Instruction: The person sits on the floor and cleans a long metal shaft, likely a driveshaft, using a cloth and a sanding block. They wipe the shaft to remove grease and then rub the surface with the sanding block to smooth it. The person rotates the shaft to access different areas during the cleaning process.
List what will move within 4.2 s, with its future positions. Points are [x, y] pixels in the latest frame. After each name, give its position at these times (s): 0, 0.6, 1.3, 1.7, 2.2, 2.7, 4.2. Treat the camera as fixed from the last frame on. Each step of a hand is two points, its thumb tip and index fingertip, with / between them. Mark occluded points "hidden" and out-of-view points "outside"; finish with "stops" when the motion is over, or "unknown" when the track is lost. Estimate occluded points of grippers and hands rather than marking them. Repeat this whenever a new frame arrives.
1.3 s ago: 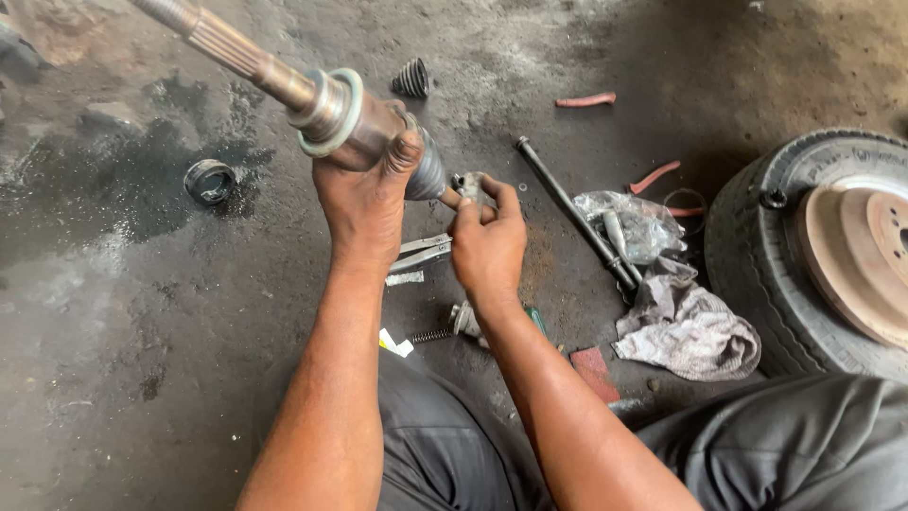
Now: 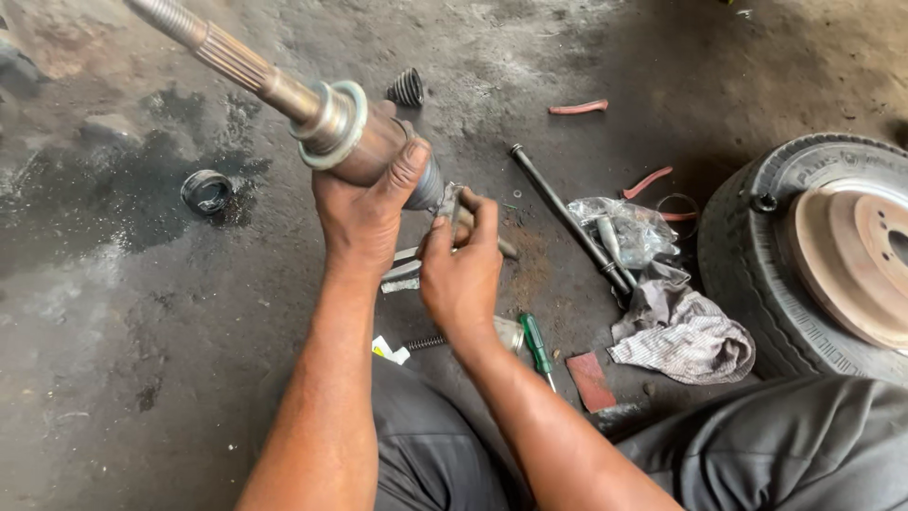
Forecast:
metal driveshaft with rubber boot: [362, 143] [360, 128] [359, 143] [354, 138] [363, 119] [369, 134] [356, 153]
small grey sandpaper strip: [453, 207] [471, 195] [461, 202] [460, 205] [465, 196] [476, 210] [553, 293]
dirty striped cloth rag: [681, 332] [681, 332] [681, 332] [681, 332] [681, 332] [681, 332] [663, 361]
left hand: [413, 153]/[366, 107] [376, 158]/[336, 93] [395, 160]/[376, 120] [396, 148]/[365, 111] [393, 163]/[344, 88] [420, 168]/[392, 116] [400, 158]/[371, 119]
right hand: [446, 213]/[463, 193] [455, 203]/[471, 185] [466, 216]/[479, 201] [456, 220]/[475, 196] [460, 211]/[480, 192] [469, 221]/[482, 200] [650, 304]/[676, 292]

